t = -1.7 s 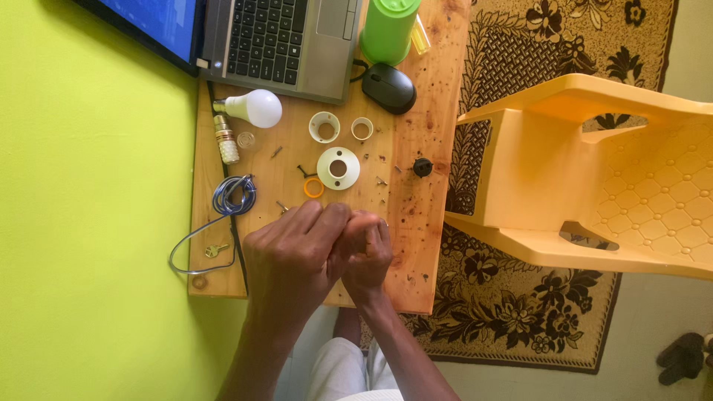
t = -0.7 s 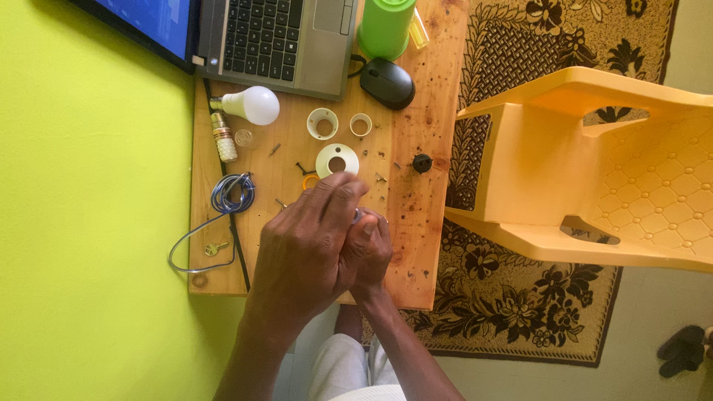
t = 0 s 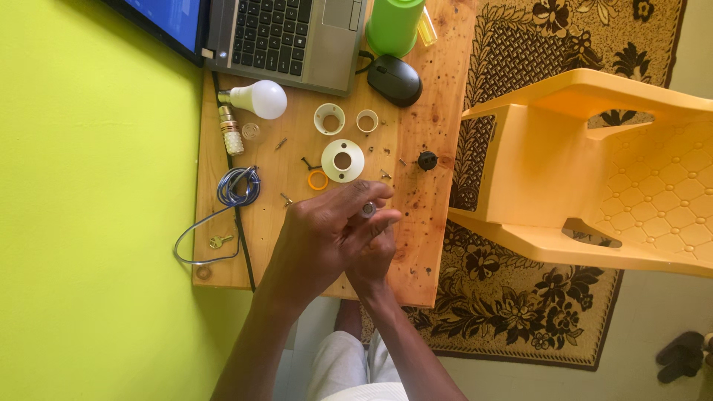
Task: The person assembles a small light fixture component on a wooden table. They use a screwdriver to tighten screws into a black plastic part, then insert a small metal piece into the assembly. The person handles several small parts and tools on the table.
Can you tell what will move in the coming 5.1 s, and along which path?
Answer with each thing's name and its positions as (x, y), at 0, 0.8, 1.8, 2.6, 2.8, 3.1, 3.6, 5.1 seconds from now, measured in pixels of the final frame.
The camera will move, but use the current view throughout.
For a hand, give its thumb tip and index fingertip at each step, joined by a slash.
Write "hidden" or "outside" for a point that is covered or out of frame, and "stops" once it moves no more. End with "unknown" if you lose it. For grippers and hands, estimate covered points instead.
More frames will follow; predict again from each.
clear-handled tester screwdriver: (369, 209) (361, 222) (354, 222) (333, 232) (326, 235) (330, 235) (322, 234) (354, 245)
left hand: (398, 220)/(383, 192) (373, 237)/(378, 201) (368, 232)/(369, 199) (356, 237)/(349, 206) (350, 239)/(342, 207) (352, 243)/(346, 213) (326, 246)/(332, 217) (355, 254)/(372, 206)

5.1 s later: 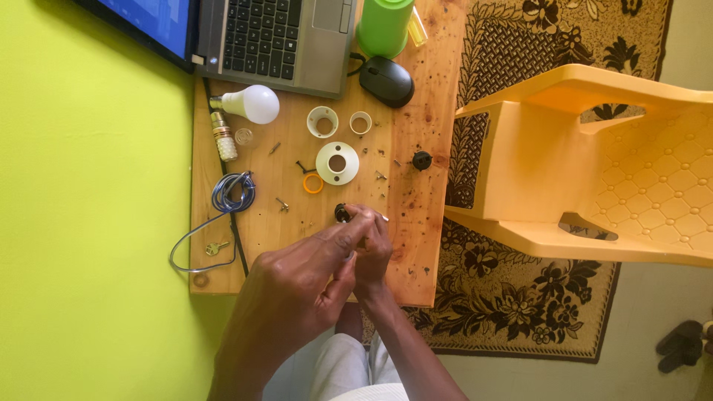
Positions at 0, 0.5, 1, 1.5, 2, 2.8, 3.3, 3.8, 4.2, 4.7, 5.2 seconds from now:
clear-handled tester screwdriver: (349, 252) (347, 228) (337, 254) (343, 254) (342, 242) (342, 224) (340, 237) (337, 238) (343, 245) (334, 240) (337, 235)
left hand: (351, 260)/(365, 212) (361, 254)/(367, 210) (350, 254)/(350, 211) (346, 256)/(357, 210) (359, 250)/(357, 213) (346, 237)/(330, 221) (347, 245)/(335, 232) (349, 243)/(331, 228) (357, 255)/(342, 233) (346, 246)/(331, 226) (343, 244)/(330, 230)

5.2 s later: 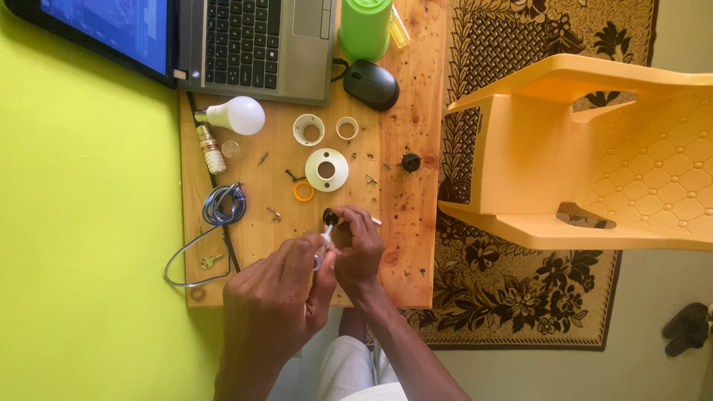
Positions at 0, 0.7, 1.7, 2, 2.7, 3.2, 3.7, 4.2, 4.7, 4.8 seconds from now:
clear-handled tester screwdriver: (323, 245) hidden (344, 250) (338, 243) (313, 240) (270, 241) (268, 243) (277, 247) (237, 263) (266, 245)
left hand: (330, 254)/(316, 241) (341, 250)/(341, 223) (358, 249)/(348, 219) (357, 246)/(339, 225) (330, 239)/(310, 229) (265, 232)/(247, 222) (259, 235)/(239, 223) (277, 248)/(253, 232) (252, 256)/(252, 234) (288, 236)/(281, 226)

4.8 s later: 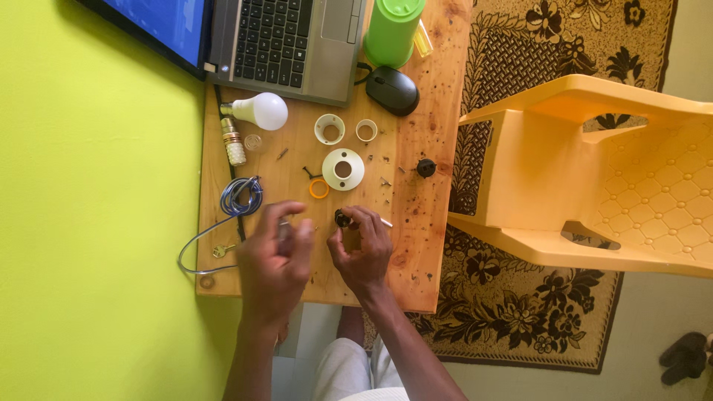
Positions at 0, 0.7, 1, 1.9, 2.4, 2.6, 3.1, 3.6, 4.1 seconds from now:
clear-handled tester screwdriver: (283, 232) (326, 221) (324, 219) (277, 242) (308, 267) (314, 257) (317, 246) (327, 232) (344, 229)
left hand: (305, 225)/(298, 215) (340, 214)/(324, 227) (339, 214)/(323, 227) (291, 222)/(292, 226) (317, 271)/(300, 262) (326, 262)/(308, 255) (330, 247)/(312, 241) (342, 225)/(325, 223) (349, 227)/(338, 215)

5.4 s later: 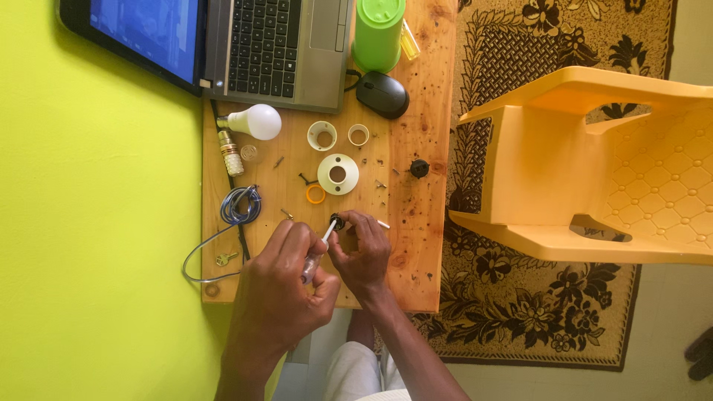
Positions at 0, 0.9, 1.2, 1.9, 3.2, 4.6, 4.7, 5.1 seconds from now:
clear-handled tester screwdriver: (316, 254) (318, 240) (319, 242) (328, 243) hidden (340, 214) stops
left hand: (317, 267)/(312, 250) (324, 248)/(313, 235) (325, 249)/(314, 238) (336, 248)/(324, 242) (359, 224)/(341, 200) (338, 225)/(340, 199) (336, 228)/(347, 198) (349, 245)/(356, 228)

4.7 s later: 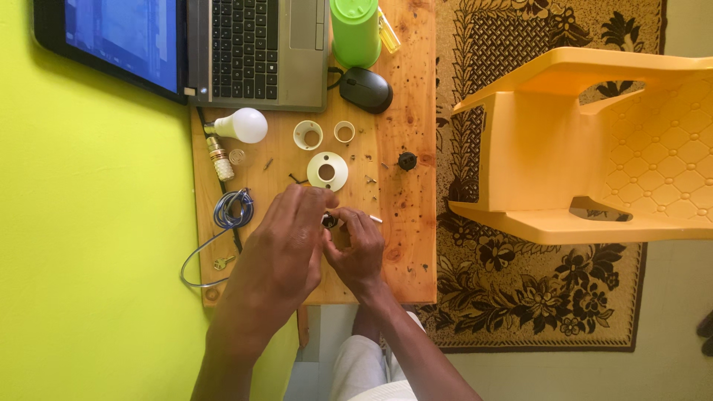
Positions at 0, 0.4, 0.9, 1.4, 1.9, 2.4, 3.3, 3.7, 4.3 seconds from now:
clear-handled tester screwdriver: (324, 219) (321, 221) (317, 222) (321, 221) (290, 253) (287, 257) (292, 253) (289, 244) (286, 238)
left hand: (320, 231)/(326, 200) (334, 247)/(339, 229) (317, 228)/(300, 224) (303, 250)/(310, 236) (291, 257)/(282, 253) (289, 262)/(281, 260) (297, 252)/(287, 253) (296, 238)/(284, 242) (292, 227)/(279, 239)

